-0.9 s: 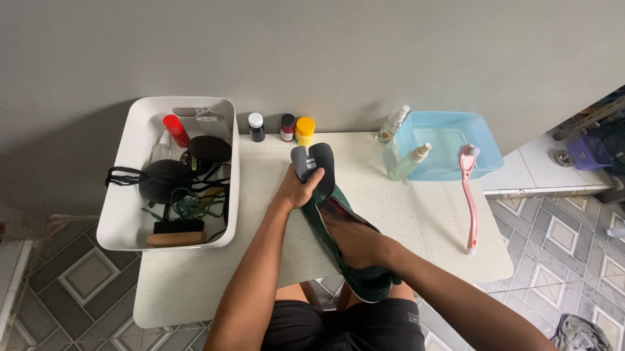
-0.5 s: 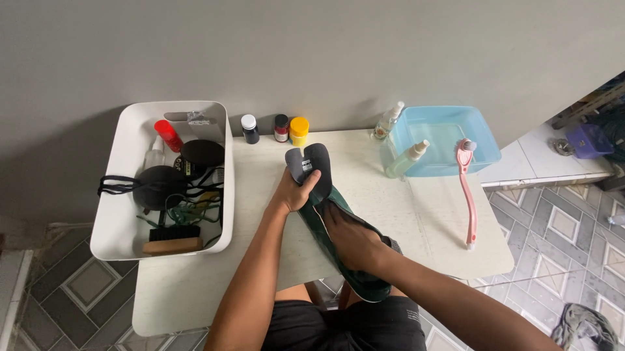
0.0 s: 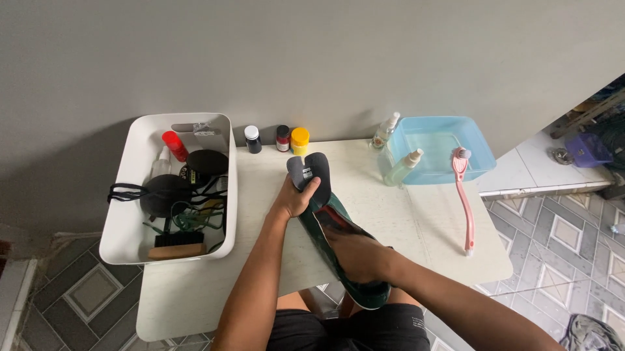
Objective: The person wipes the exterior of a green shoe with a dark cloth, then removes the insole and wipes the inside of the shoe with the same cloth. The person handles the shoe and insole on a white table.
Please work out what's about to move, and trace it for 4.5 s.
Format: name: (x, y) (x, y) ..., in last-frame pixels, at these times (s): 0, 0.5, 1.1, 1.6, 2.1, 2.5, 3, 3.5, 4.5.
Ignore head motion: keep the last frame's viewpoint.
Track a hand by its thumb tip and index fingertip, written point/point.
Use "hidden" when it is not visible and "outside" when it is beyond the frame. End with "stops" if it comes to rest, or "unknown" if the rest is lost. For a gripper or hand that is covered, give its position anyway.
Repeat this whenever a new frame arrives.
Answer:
green shoe: (340, 246) (339, 246) (340, 244) (340, 246) (340, 246) (341, 247) (338, 243) (338, 244) (344, 226)
dark cloth: (342, 229) (361, 274) (347, 231) (365, 274) (359, 273) (367, 277) (359, 272) (346, 240) (518, 307)
left hand: (322, 179)/(317, 177) (326, 184)/(314, 173) (323, 184)/(311, 173) (323, 182)/(310, 172) (325, 182)/(312, 172) (327, 180)/(314, 170) (325, 182)/(312, 172) (322, 177)/(311, 174) (306, 174)/(306, 185)
right hand: (343, 262)/(319, 240) (329, 240)/(313, 212) (347, 261)/(329, 233) (321, 250)/(307, 225) (339, 244)/(318, 212) (328, 258)/(306, 238) (324, 240)/(311, 207) (346, 265)/(349, 271) (590, 299)/(593, 277)

